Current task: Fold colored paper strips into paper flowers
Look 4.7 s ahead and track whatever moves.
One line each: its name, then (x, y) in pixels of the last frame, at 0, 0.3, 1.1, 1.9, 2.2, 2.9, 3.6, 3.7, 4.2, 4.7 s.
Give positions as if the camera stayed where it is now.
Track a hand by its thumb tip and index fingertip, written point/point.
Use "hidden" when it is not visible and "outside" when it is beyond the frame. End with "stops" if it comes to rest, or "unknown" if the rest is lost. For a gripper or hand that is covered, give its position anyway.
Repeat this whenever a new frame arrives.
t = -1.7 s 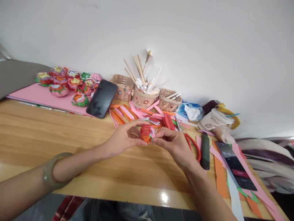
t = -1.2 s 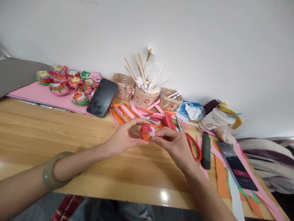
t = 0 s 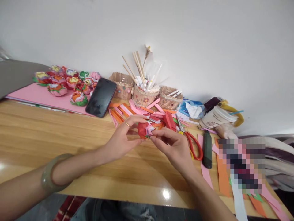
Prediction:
left hand: (145, 139)/(146, 125) (147, 139)/(149, 118) (146, 139)/(148, 118) (147, 141)/(148, 121) (147, 145)/(149, 125) (147, 145)/(149, 125) (146, 136)/(147, 120) (145, 134)/(145, 118) (144, 128)/(142, 117) (143, 129)/(148, 117)
right hand: (151, 136)/(149, 137) (154, 135)/(152, 137) (154, 135)/(150, 135) (152, 135)/(151, 140) (150, 138)/(151, 141) (151, 140)/(148, 142) (157, 135)/(151, 135) (161, 135)/(154, 133) (158, 139)/(149, 128) (166, 134)/(159, 130)

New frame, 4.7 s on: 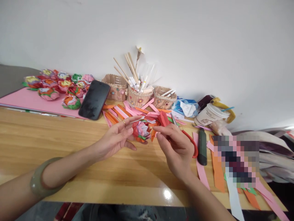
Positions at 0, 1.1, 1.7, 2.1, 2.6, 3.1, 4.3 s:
left hand: (135, 129)/(142, 117) (137, 140)/(138, 123) (138, 141)/(143, 120) (139, 141)/(143, 123) (138, 139)/(140, 122) (141, 139)/(141, 123) (140, 142)/(142, 125)
right hand: (158, 134)/(151, 129) (151, 133)/(148, 135) (148, 135)/(146, 137) (148, 136)/(144, 138) (148, 136)/(142, 138) (149, 137)/(143, 136) (146, 137)/(147, 141)

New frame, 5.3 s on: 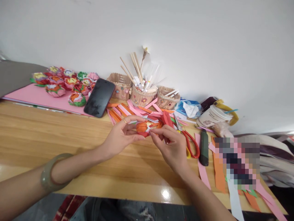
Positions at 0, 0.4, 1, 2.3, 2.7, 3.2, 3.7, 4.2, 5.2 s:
right hand: (153, 132)/(149, 133) (154, 136)/(147, 131) (152, 134)/(148, 134) (151, 134)/(148, 137) (153, 134)/(150, 135) (154, 135)/(149, 137) (151, 134)/(152, 141) (151, 132)/(153, 141) (152, 134)/(150, 137)

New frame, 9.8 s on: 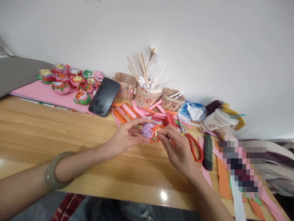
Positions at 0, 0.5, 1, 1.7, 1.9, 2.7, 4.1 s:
left hand: (150, 141)/(152, 123) (151, 145)/(152, 125) (149, 143)/(151, 122) (150, 147)/(153, 127) (150, 146)/(152, 125) (151, 142)/(152, 123) (150, 139)/(151, 123)
right hand: (159, 134)/(156, 139) (155, 137)/(157, 143) (159, 138)/(154, 140) (154, 140)/(156, 143) (156, 138)/(156, 145) (158, 137)/(156, 141) (156, 136)/(153, 140)

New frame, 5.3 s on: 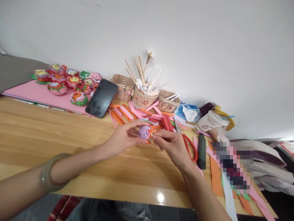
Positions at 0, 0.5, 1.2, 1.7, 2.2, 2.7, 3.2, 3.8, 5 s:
left hand: (147, 141)/(148, 126) (149, 146)/(151, 129) (147, 138)/(149, 124) (148, 139)/(149, 125) (145, 133)/(145, 120) (144, 132)/(146, 119) (146, 139)/(147, 120) stops
right hand: (152, 136)/(153, 144) (149, 143)/(151, 144) (152, 136)/(151, 140) (150, 139)/(152, 141) (157, 137)/(150, 131) (161, 137)/(154, 131) (160, 135)/(154, 136) (156, 134)/(153, 137) (156, 136)/(152, 136)

